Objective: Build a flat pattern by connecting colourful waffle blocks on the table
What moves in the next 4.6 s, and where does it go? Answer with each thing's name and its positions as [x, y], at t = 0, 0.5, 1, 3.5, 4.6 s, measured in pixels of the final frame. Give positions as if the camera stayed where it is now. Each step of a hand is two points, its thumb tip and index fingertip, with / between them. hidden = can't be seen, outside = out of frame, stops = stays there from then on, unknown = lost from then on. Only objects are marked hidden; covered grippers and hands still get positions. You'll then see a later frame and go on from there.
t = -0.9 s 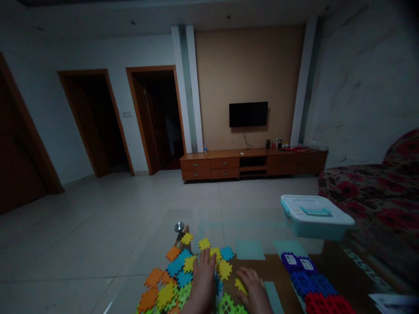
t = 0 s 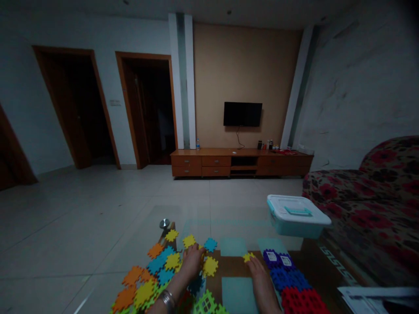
yellow waffle block: [210, 266] [212, 267] [248, 257] [255, 259] [255, 259]
yellow waffle block: [201, 249] [203, 254] [233, 256] [240, 261] [240, 261]
yellow waffle block: hidden hidden [196, 257] hidden [246, 284]
left hand: [198, 264]/[206, 254] [196, 261]/[200, 252] [225, 268]/[232, 257] unknown
right hand: [251, 273]/[243, 263] [217, 282]/[213, 261] [258, 264]/[243, 248] [205, 275]/[200, 261] [257, 282]/[246, 279]

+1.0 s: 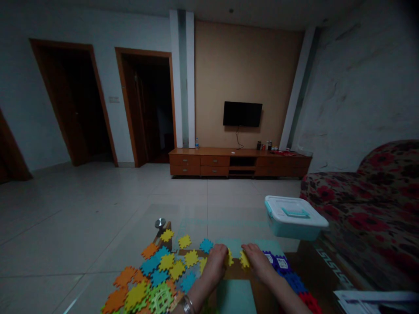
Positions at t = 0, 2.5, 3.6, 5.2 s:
yellow waffle block: [185, 242] hidden hidden [242, 284]
yellow waffle block: [191, 258] hidden [241, 286] [258, 280]
right hand: [254, 266]/[240, 249] [200, 276]/[195, 262] [252, 285]/[241, 281] unknown

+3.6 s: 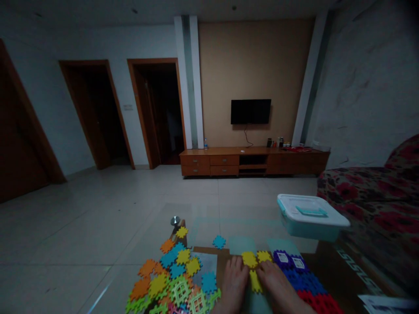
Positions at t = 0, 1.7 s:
yellow waffle block: [255, 281] [272, 276]
left hand: [239, 271]/[245, 269] [185, 242]/[189, 230]

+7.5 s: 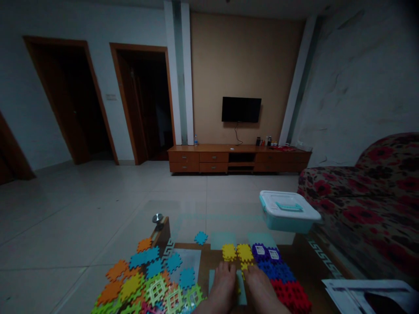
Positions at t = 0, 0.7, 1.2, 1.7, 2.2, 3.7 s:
yellow waffle block: [246, 267] [244, 272] [243, 286] [244, 309] [246, 311] hidden
left hand: [230, 295]/[235, 274] [233, 259]/[236, 243] [232, 263]/[237, 256] [234, 274]/[239, 263] [224, 299]/[235, 262] [235, 269]/[240, 241]
right hand: [252, 279]/[243, 275] [251, 279]/[242, 274] [249, 280]/[242, 276] [251, 294]/[244, 294] [253, 297]/[245, 294] [253, 268]/[239, 246]

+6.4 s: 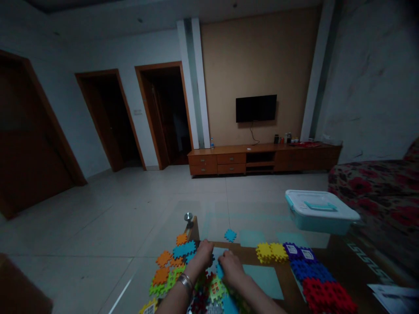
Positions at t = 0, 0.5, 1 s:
light blue waffle block: [220, 270] [244, 262] [280, 277]
left hand: [208, 265]/[213, 250] [207, 268]/[213, 248] [260, 286]/[266, 271]
right hand: [228, 279]/[219, 265] [251, 263]/[244, 257] [292, 288]/[278, 271]

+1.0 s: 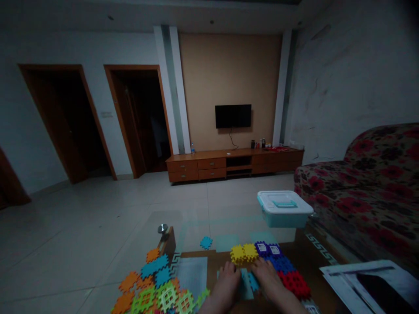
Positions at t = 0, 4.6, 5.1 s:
light blue waffle block: hidden outside [263, 277]
left hand: [233, 294]/[240, 277] outside/[248, 291] [255, 277]/[262, 259]

